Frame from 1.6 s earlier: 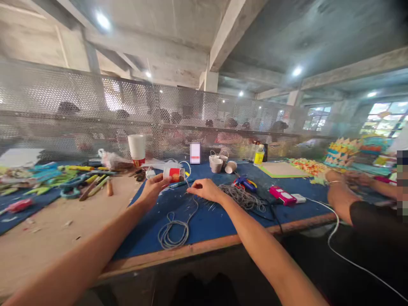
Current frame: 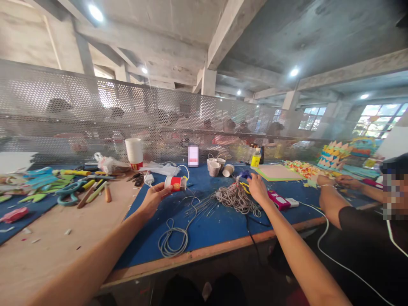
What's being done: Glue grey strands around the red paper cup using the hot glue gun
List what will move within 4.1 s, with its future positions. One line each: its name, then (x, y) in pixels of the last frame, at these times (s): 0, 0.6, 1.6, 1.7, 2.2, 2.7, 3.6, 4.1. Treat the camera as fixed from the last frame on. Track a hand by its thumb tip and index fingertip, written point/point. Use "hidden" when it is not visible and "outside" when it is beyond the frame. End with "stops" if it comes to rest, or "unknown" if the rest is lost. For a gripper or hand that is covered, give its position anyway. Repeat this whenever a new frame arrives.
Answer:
blue hot glue gun: (244, 176) (249, 168) (193, 183) (194, 183) stops
right hand: (249, 179)/(251, 175) (254, 175)/(255, 168) (189, 190)/(192, 191) (189, 191)/(193, 192) (189, 192)/(195, 193) stops

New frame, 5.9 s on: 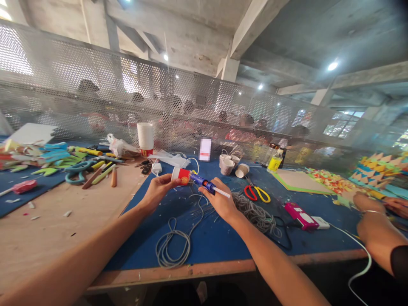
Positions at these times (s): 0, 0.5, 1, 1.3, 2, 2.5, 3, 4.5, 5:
red and white paper cup: (182, 176) (183, 176) (179, 174) (179, 173) (184, 176) (188, 178) (192, 186) (195, 188) (195, 189)
blue hot glue gun: (207, 184) (209, 182) (218, 173) (214, 181) (216, 182) (220, 186) stops
left hand: (182, 181)/(184, 178) (182, 181)/(184, 179) (178, 177)/(179, 177) (177, 176)/(177, 174) (179, 179)/(179, 176) (186, 183)/(187, 181) (191, 189)/(192, 187) (193, 191)/(193, 191) (192, 192)/(194, 191)
right hand: (200, 188)/(208, 191) (202, 186)/(209, 190) (219, 183)/(220, 175) (219, 189)/(218, 180) (218, 185)/(218, 178) (197, 195)/(198, 194) (203, 183)/(203, 185) (206, 181)/(207, 184) (206, 182)/(207, 184)

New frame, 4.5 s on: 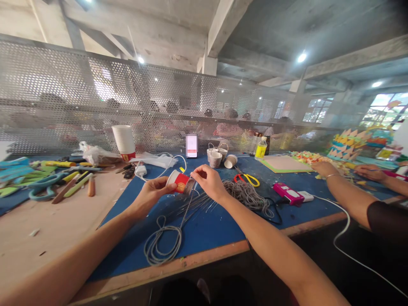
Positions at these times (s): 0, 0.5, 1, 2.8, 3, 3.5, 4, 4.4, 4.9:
red and white paper cup: (180, 182) (181, 183) (181, 182) hidden (178, 176) (175, 177) (175, 179) (169, 173) (170, 173)
right hand: (192, 173)/(194, 176) (192, 174)/(194, 176) (192, 174)/(194, 177) (194, 171)/(194, 176) (193, 171)/(192, 176) (184, 183)/(187, 173) (190, 178)/(190, 177) (211, 166)/(210, 165) (210, 178)/(211, 175)

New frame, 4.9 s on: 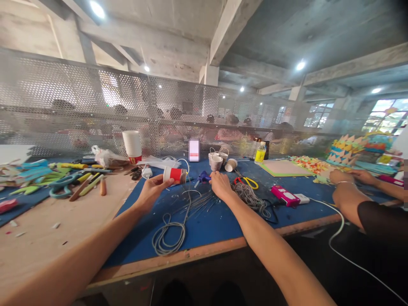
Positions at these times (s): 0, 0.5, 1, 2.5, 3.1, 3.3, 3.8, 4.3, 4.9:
red and white paper cup: (175, 175) (175, 175) (172, 175) (167, 171) (170, 170) stops
blue hot glue gun: (205, 177) (211, 161) (199, 170) (198, 168) (198, 173) stops
right hand: (212, 180)/(212, 177) (206, 167)/(209, 162) (194, 176)/(196, 175) (193, 178)/(191, 178) (191, 179)/(193, 180) (192, 180)/(194, 179) stops

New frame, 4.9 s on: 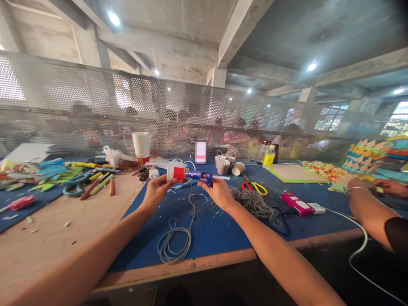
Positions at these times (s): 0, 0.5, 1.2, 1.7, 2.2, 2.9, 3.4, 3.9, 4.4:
red and white paper cup: (178, 173) (177, 173) (176, 173) (176, 175) (176, 176) (180, 179) (182, 178) (184, 180) (189, 185)
blue hot glue gun: (204, 177) (203, 178) (203, 179) (204, 178) (215, 168) (209, 182) (213, 182) hidden hidden
left hand: (179, 179)/(180, 177) (179, 178)/(180, 177) (179, 178)/(179, 177) (177, 178)/(178, 177) (177, 178)/(178, 178) (180, 181)/(183, 179) (181, 181)/(185, 178) (185, 184)/(187, 183) (190, 189)/(193, 188)
right hand: (199, 184)/(202, 180) (198, 185)/(202, 181) (197, 186)/(201, 181) (197, 185)/(200, 185) (210, 172)/(209, 175) (214, 189)/(214, 181) (193, 193)/(193, 184) (197, 183)/(198, 184) (198, 181)/(198, 182)

